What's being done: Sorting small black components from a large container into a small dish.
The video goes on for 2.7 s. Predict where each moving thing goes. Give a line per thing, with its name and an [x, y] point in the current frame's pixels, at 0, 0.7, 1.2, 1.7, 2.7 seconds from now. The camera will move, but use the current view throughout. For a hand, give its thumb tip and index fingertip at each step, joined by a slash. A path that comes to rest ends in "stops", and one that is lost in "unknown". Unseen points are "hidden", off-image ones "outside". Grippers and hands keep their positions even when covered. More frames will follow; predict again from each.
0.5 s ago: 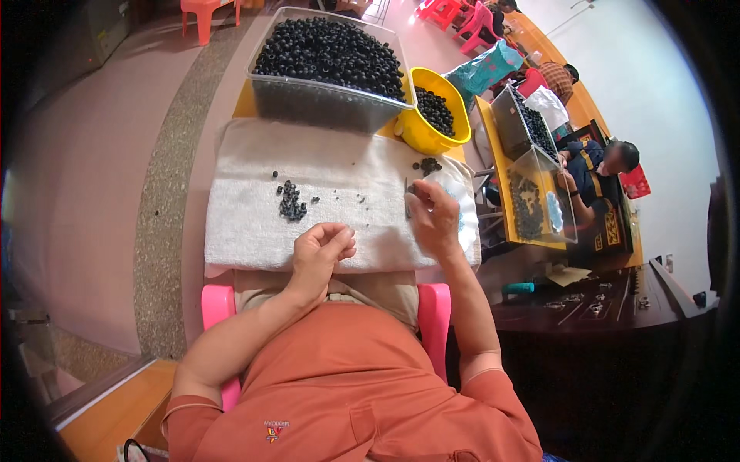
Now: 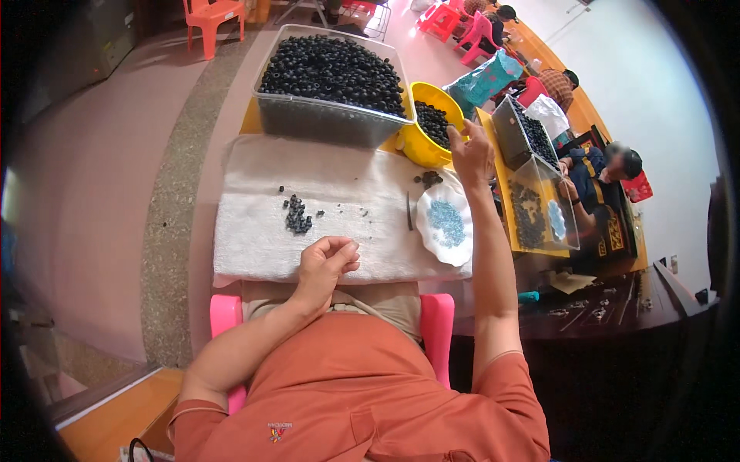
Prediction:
small black component: hidden hidden [289, 187] [356, 90] hidden
right hand: [451, 131]/[462, 125] [327, 209]/[325, 200] [294, 189]/[291, 185] [356, 94]/[360, 81] [340, 92]/[343, 78]

